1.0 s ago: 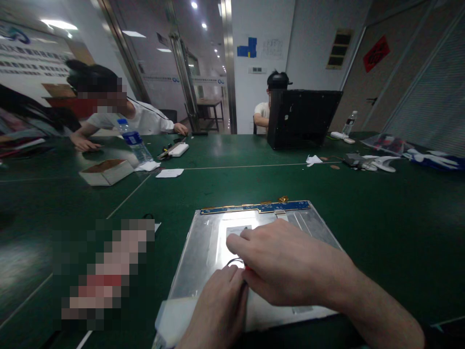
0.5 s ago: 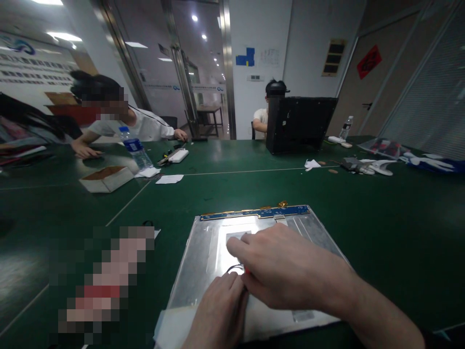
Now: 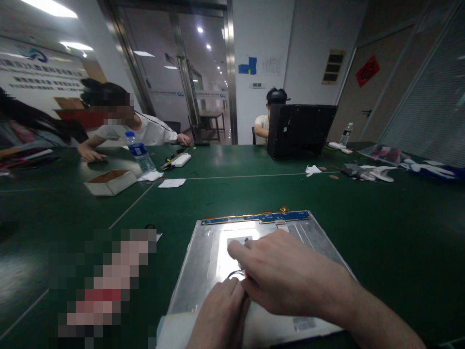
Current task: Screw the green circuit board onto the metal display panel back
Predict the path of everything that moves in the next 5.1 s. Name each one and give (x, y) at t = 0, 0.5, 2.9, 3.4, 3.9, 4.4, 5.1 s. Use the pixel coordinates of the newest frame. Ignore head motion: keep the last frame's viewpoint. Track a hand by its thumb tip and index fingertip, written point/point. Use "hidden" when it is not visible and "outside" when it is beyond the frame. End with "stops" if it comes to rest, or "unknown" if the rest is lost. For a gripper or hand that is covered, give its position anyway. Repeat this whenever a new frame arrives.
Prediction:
right hand: (248, 279)/(241, 268) (245, 282)/(242, 268) (251, 284)/(246, 278) (255, 284)/(252, 286) (252, 285)/(251, 287) (251, 283)/(249, 284) (241, 297)/(247, 280)

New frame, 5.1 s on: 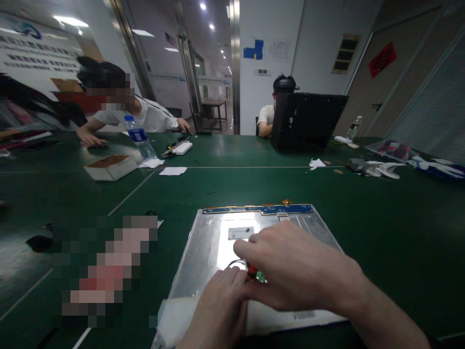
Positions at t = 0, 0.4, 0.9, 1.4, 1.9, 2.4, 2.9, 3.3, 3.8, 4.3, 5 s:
orange and black screwdriver: (251, 269) (252, 271) (252, 274) (250, 276) (250, 276) (253, 274) (255, 273) (254, 261) (253, 260) (252, 260) (253, 266)
right hand: (243, 287)/(249, 270) (246, 282)/(248, 266) (249, 282)/(249, 270) (253, 283)/(245, 272) (252, 278)/(246, 270) (249, 279)/(246, 269) (252, 274)/(247, 264) (242, 268)/(248, 257) (243, 269)/(249, 259) (243, 273)/(246, 260) (250, 274)/(249, 264)

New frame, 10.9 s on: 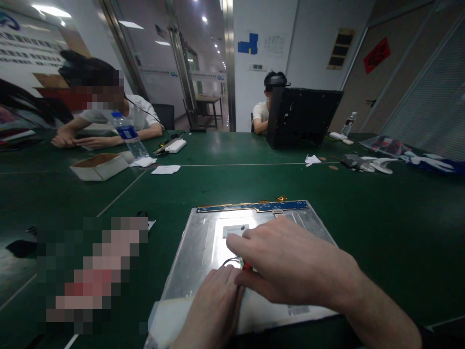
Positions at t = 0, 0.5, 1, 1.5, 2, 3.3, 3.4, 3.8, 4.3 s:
orange and black screwdriver: (246, 266) (247, 268) (246, 264) hidden hidden (247, 265) (245, 266) (248, 262) (254, 253)
right hand: (241, 277)/(243, 263) (242, 276)/(240, 262) (237, 275)/(237, 257) (245, 270)/(241, 262) (248, 268)/(242, 263) (246, 272)/(241, 261) (250, 269)/(241, 261) (249, 263)/(243, 258) (255, 255)/(251, 252)

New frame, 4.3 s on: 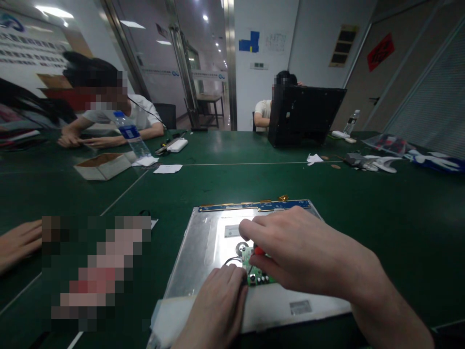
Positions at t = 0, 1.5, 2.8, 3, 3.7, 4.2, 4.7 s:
orange and black screwdriver: (258, 252) (247, 269) hidden hidden (250, 264) (273, 233) (296, 221)
left hand: (244, 288)/(249, 287) (239, 285)/(245, 289) (239, 286)/(247, 288) (241, 286)/(248, 288) (242, 288)/(249, 288) (244, 287)/(246, 279) (232, 248)/(235, 234)
right hand: (258, 254)/(255, 251) (250, 272)/(245, 266) (253, 263)/(242, 261) (253, 262)/(243, 260) (256, 264)/(245, 259) (275, 236)/(274, 233) (306, 215)/(300, 224)

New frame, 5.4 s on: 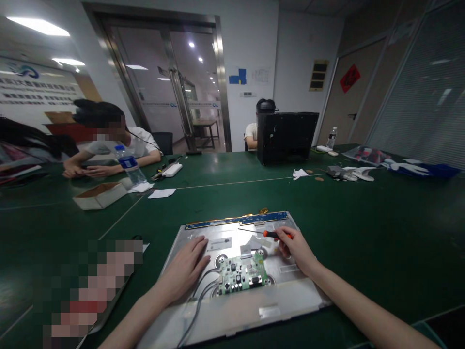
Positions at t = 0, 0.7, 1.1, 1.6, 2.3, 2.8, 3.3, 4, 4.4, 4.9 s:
orange and black screwdriver: (267, 234) (260, 226) (257, 216) (261, 217) (263, 216) (263, 217) (275, 211) (275, 219) (268, 224) (265, 225)
small black screw: (226, 242) hidden hidden hidden hidden hidden hidden (259, 246) stops
left hand: (208, 256)/(208, 242) (224, 242)/(223, 246) (226, 241)/(227, 243) (249, 244)/(252, 246) (260, 255)/(263, 253) (259, 254)/(262, 253) (262, 252)/(260, 254) (261, 254)/(260, 254) stops
right hand: (275, 228)/(274, 239) (268, 220)/(267, 230) (264, 211)/(262, 219) (270, 213)/(267, 220) (271, 212)/(268, 220) (270, 212)/(268, 219) (276, 209)/(282, 207) (277, 215)/(279, 200) (270, 224)/(268, 206) (270, 229)/(267, 205)

